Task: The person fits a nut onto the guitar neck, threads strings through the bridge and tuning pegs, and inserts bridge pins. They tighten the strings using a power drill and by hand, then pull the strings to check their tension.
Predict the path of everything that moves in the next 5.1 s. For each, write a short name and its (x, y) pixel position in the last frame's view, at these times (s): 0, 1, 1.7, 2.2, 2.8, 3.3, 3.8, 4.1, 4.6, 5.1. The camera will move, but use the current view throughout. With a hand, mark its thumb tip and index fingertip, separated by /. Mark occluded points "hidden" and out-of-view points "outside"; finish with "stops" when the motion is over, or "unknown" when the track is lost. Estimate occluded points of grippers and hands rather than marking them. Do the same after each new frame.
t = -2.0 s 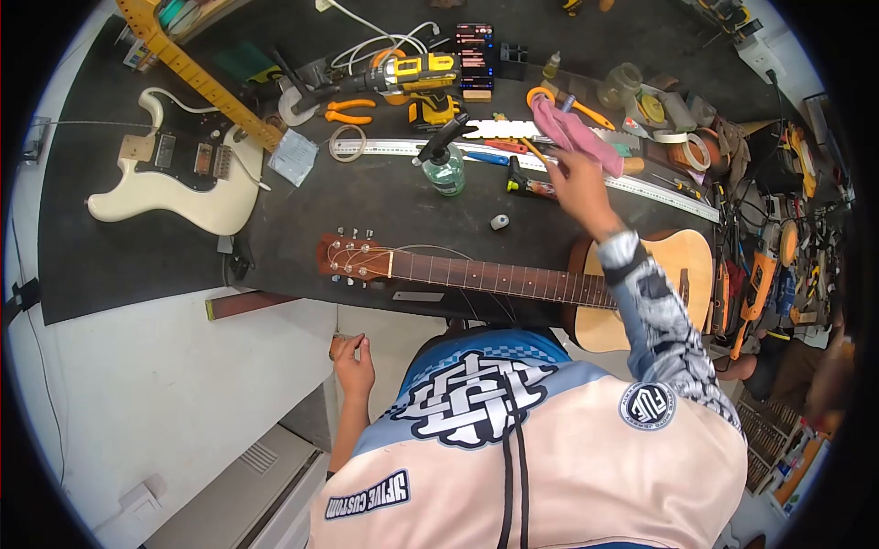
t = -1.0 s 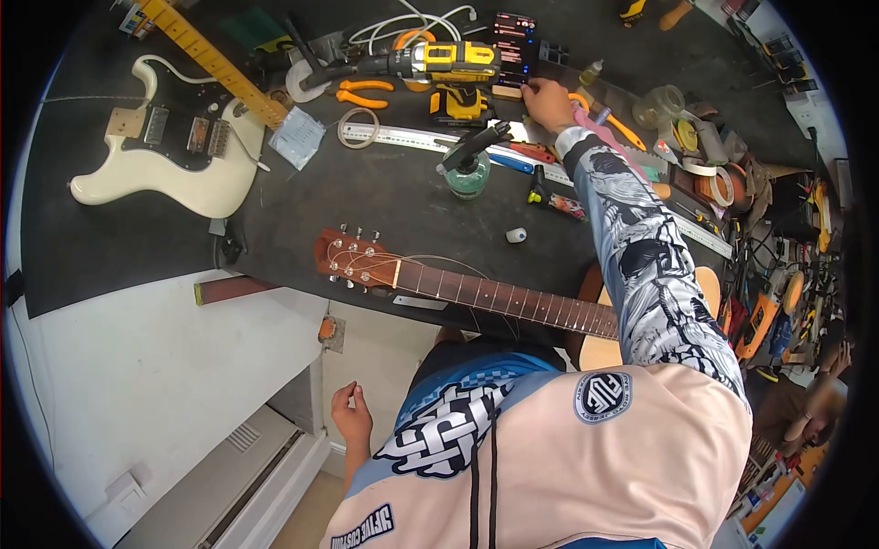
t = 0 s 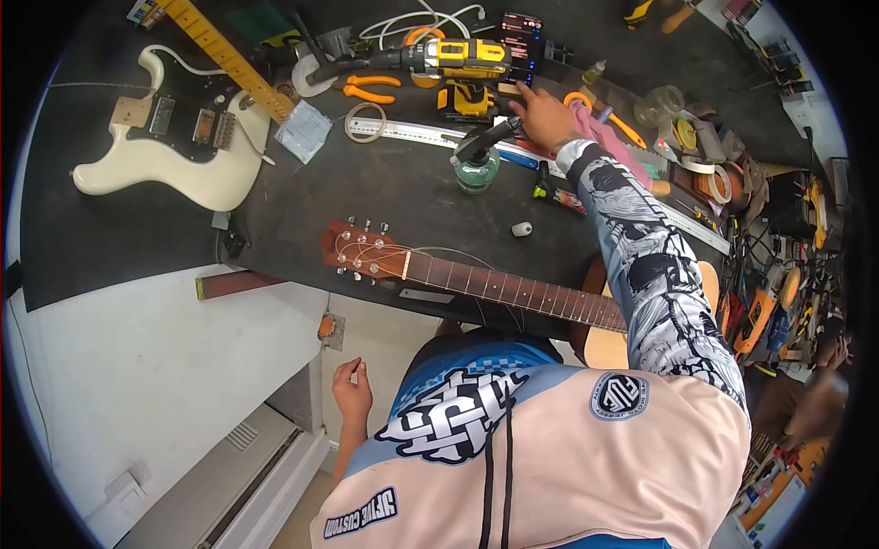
left hand: (362, 365)/(359, 361) (358, 366)/(357, 363) (357, 366)/(355, 363) (356, 363)/(354, 360) (356, 360)/(353, 357) (372, 308)/(368, 302) (378, 286)/(369, 278) (372, 272)/(364, 264) (376, 268)/(369, 271) (371, 267)/(348, 251)
right hand: (513, 105)/(520, 83) (520, 102)/(530, 74) (517, 101)/(527, 69) (519, 102)/(529, 70) (525, 100)/(534, 66) (530, 241)/(533, 225) (469, 308)/(467, 295) (463, 313)/(461, 298) (547, 347)/(553, 335) (593, 351)/(599, 340)

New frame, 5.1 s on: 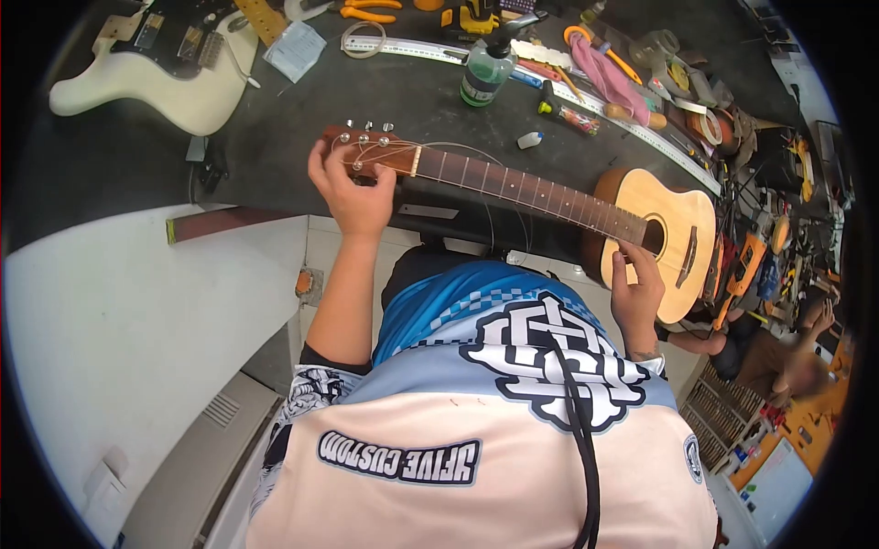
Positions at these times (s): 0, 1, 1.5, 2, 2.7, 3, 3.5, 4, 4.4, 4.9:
left hand: (375, 166)/(350, 146) (365, 156)/(313, 127) (364, 155)/(315, 130) (371, 157)/(318, 130) stops
right hand: (619, 255)/(624, 244) (562, 343)/(541, 345) (574, 346)/(558, 346) (617, 318)/(615, 308) unknown

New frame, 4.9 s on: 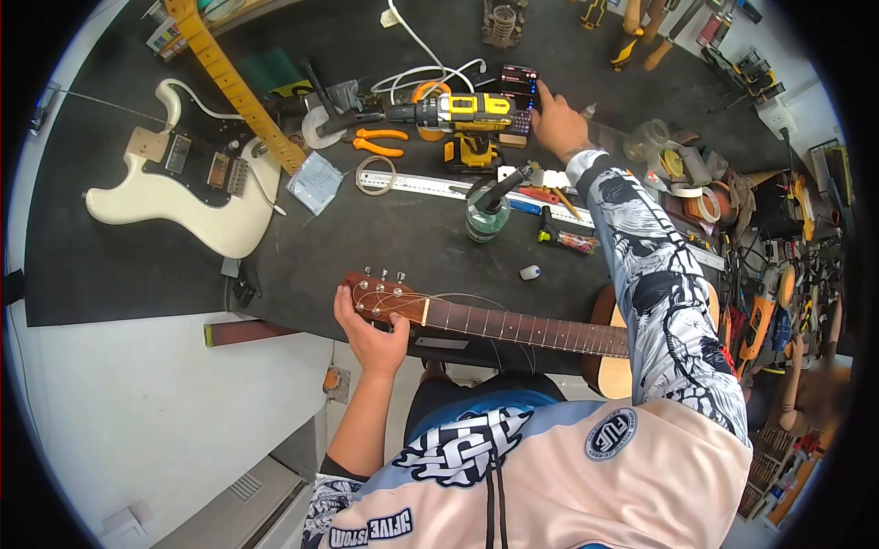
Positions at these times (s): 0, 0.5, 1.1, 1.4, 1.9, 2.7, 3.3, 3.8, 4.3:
acoustic guitar: (580, 338) (583, 338) (583, 339) (587, 339) (590, 342) (553, 347) (521, 337) (511, 327) (512, 320)
left hand: (392, 314)/(345, 287) (389, 315)/(343, 289) (389, 316)/(343, 289) (391, 315)/(344, 289) (393, 314)/(345, 286) (393, 331)/(385, 312) (392, 329)/(388, 310) (392, 325)/(359, 285) (389, 322)/(357, 293)
right hand: (534, 112)/(540, 81) (544, 131)/(544, 99) (540, 110)/(534, 75) (546, 119)/(544, 88) (582, 200)/(583, 172) (467, 345)/(460, 328) stops

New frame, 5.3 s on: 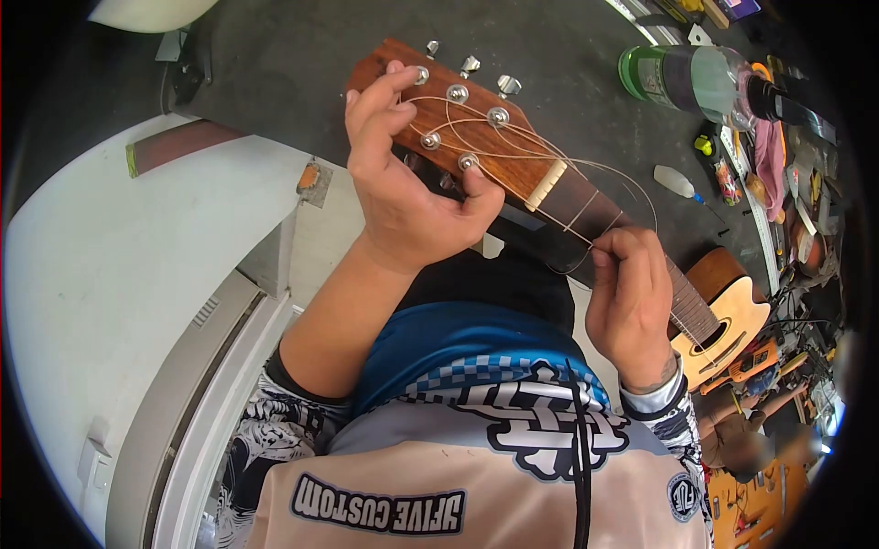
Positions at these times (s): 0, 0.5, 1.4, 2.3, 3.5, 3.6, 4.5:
acoustic guitar: (683, 299) (679, 302) (671, 323) (652, 344) (683, 389) (683, 387) (696, 341)
wooden neck rest block: hidden hidden hidden hidden (475, 207) (511, 220) (582, 188)
left hand: (465, 161)/(408, 106) (457, 162)/(406, 106) (451, 167)/(382, 109) (434, 196)/(417, 183) (509, 194)/(467, 151) (533, 209)/(505, 165) (474, 234)/(460, 200)
right hand: (601, 254)/(603, 241) (601, 251)/(603, 243) (594, 270)/(575, 243) (588, 262)/(566, 248) (595, 302)/(585, 293) (591, 301)/(582, 293) (584, 267)/(571, 245)

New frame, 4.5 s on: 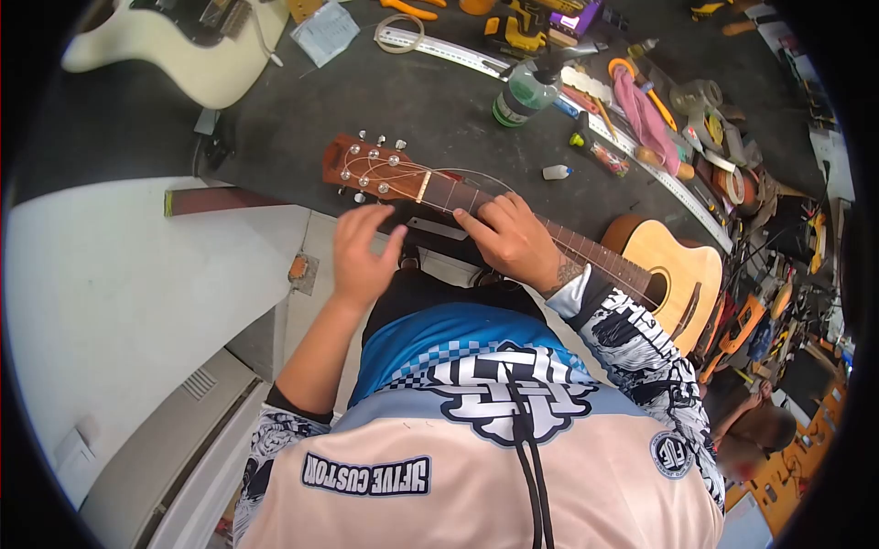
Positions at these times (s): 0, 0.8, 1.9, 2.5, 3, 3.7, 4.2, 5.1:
yellow cordless drill: (529, 19) (529, 19) (529, 19) (529, 19) (529, 19) outside outside hidden
acoustic guitar: (597, 258) (601, 251) (604, 252) (603, 251) (607, 251) (612, 254) (614, 253) (600, 253)
left hand: (404, 232)/(390, 209) (449, 179)/(463, 165) (452, 168)/(469, 150) (469, 171)/(472, 168) (479, 177)/(487, 162) (554, 22)/outside (553, 19)/outside outside

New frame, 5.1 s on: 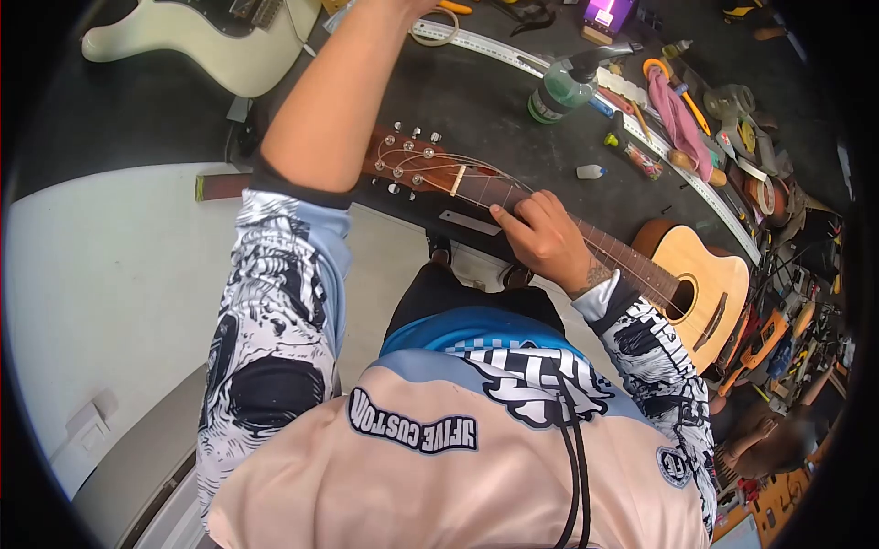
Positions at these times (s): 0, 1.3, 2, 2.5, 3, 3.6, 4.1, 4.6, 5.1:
yellow cordless drill: hidden (368, 333) (369, 322) (369, 323) (379, 317) (379, 320) (393, 308) (404, 308) (408, 312)
acoustic guitar: (625, 261) (586, 276) (575, 275) (575, 275) (577, 272) (581, 273) (636, 274) (635, 267) (635, 266)
left hand: outside (381, 332)/(376, 300) (371, 322)/(386, 293) (364, 325)/(385, 290) (370, 316)/(395, 283) (372, 317)/(394, 282) (372, 307)/(388, 278) (371, 304)/(392, 275) (377, 305)/(398, 277)
right hand: (514, 229)/(496, 209) (493, 237)/(483, 229) (490, 234)/(480, 229) (490, 235)/(480, 227) (491, 235)/(481, 227) (493, 235)/(479, 226) (510, 237)/(495, 221) (503, 233)/(505, 222) (501, 235)/(503, 223)

